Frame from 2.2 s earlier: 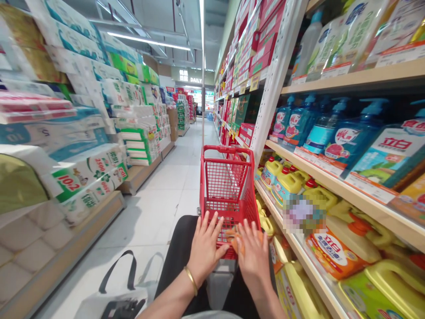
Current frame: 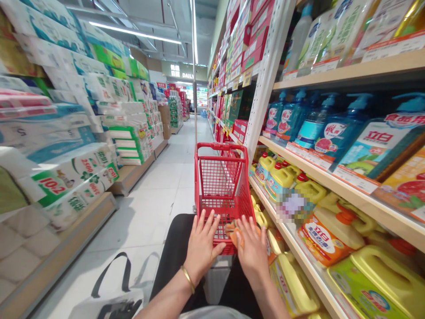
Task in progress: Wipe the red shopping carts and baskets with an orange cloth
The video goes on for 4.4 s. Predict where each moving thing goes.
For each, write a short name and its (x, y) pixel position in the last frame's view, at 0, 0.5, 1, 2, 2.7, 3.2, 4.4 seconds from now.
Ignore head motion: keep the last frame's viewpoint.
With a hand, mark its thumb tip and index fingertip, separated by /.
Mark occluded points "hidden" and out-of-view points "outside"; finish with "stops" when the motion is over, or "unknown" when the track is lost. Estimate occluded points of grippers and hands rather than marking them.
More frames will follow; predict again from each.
orange cloth: (237, 234) (236, 235) (227, 236) (230, 237) (243, 231) (242, 234) (244, 231)
right hand: (239, 234)/(237, 219) (230, 236)/(228, 221) (226, 238)/(224, 222) (220, 240)/(217, 225) (245, 231)/(244, 217) (241, 231)/(240, 218) (241, 230)/(241, 217)

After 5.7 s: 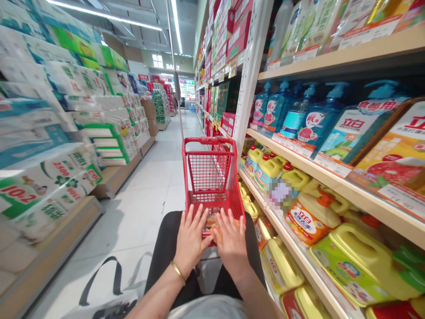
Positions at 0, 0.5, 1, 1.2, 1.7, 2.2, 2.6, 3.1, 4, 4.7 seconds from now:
orange cloth: (220, 227) (219, 225) (223, 225) (237, 220) (235, 223) (231, 224) (221, 226) (223, 229) (235, 218) (231, 227)
left hand: (214, 234)/(208, 210) (206, 226)/(208, 209) stops
right hand: (218, 230)/(216, 215) (218, 229)/(216, 214) (213, 231)/(212, 216) (240, 220)/(241, 208) (236, 221)/(234, 209) (232, 224)/(231, 210) (216, 231)/(214, 217) (213, 232)/(211, 216) (237, 222)/(237, 209) (221, 230)/(220, 217)

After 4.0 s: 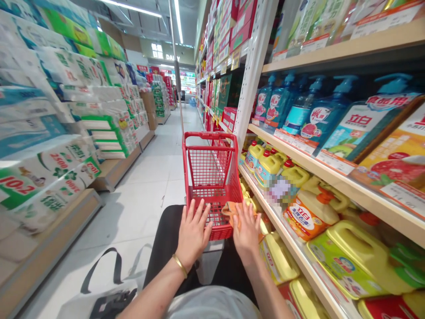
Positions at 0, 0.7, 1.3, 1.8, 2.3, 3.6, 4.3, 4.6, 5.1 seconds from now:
orange cloth: (234, 213) (231, 221) (223, 223) (228, 222) (225, 227) (228, 220) (230, 216) (225, 219) (222, 221)
right hand: (237, 217)/(237, 205) (221, 225)/(220, 211) (212, 230)/(210, 217) (217, 226)/(215, 213) (215, 228)/(212, 215) (232, 222)/(230, 208) (230, 224)/(229, 210) (229, 226)/(228, 210) (227, 227)/(226, 211)

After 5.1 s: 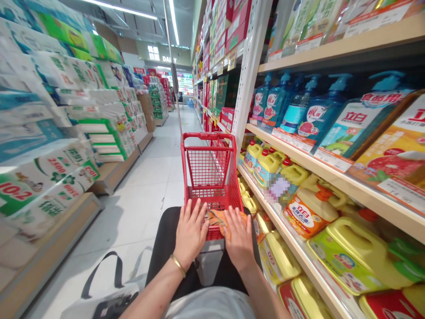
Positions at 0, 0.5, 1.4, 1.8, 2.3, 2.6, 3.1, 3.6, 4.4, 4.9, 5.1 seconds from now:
orange cloth: (222, 222) (224, 220) (231, 223) (238, 213) (233, 218) (217, 222) (215, 221) (216, 222) (241, 215) (233, 216) (229, 217)
right hand: (227, 227)/(226, 211) (225, 228)/(224, 211) (220, 230)/(218, 215) (251, 224)/(250, 209) (236, 210)/(241, 209) (214, 222)/(222, 219) (218, 222)/(221, 206) (216, 221)/(216, 206) (244, 210)/(245, 199) (236, 212)/(235, 200) (232, 214)/(231, 202)

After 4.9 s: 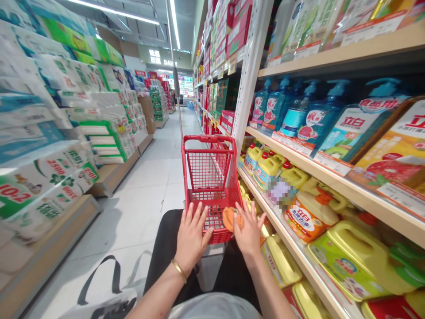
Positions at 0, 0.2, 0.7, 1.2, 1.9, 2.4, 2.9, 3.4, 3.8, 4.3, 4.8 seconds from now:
orange cloth: (232, 219) (229, 221) (229, 221) (233, 220) (217, 229) (222, 226) (225, 227) (222, 227) (236, 218) (238, 216) (233, 218)
right hand: (236, 215)/(235, 203) (232, 217)/(231, 205) (231, 218)/(230, 205) (237, 218)/(239, 204) (213, 227)/(211, 212) (221, 222)/(220, 207) (220, 223)/(219, 209) (222, 224)/(221, 209) (241, 216)/(244, 203) (243, 214)/(245, 201) (238, 218)/(239, 204)

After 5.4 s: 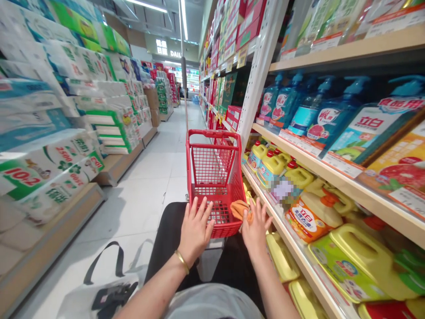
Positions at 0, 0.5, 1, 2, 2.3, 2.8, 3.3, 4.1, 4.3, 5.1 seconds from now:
orange cloth: (241, 211) (239, 211) (235, 215) (237, 216) (240, 229) (238, 217) (245, 223) (234, 217) (234, 211) (229, 211)
left hand: (211, 220)/(213, 203) (211, 220)/(213, 203) (210, 219)/(212, 203) (210, 219)/(212, 203) (211, 220)/(213, 203) (211, 220)/(213, 203) (212, 221)/(214, 204) (211, 221)/(212, 204) (212, 221)/(214, 204) (202, 217)/(204, 201)
right hand: (245, 211)/(249, 198) (245, 211)/(248, 198) (240, 212)/(243, 200) (236, 214)/(238, 201) (217, 224)/(215, 208) (229, 219)/(230, 204) (226, 222)/(226, 207) (237, 215)/(236, 201) (237, 200)/(236, 191) (231, 202)/(228, 192)

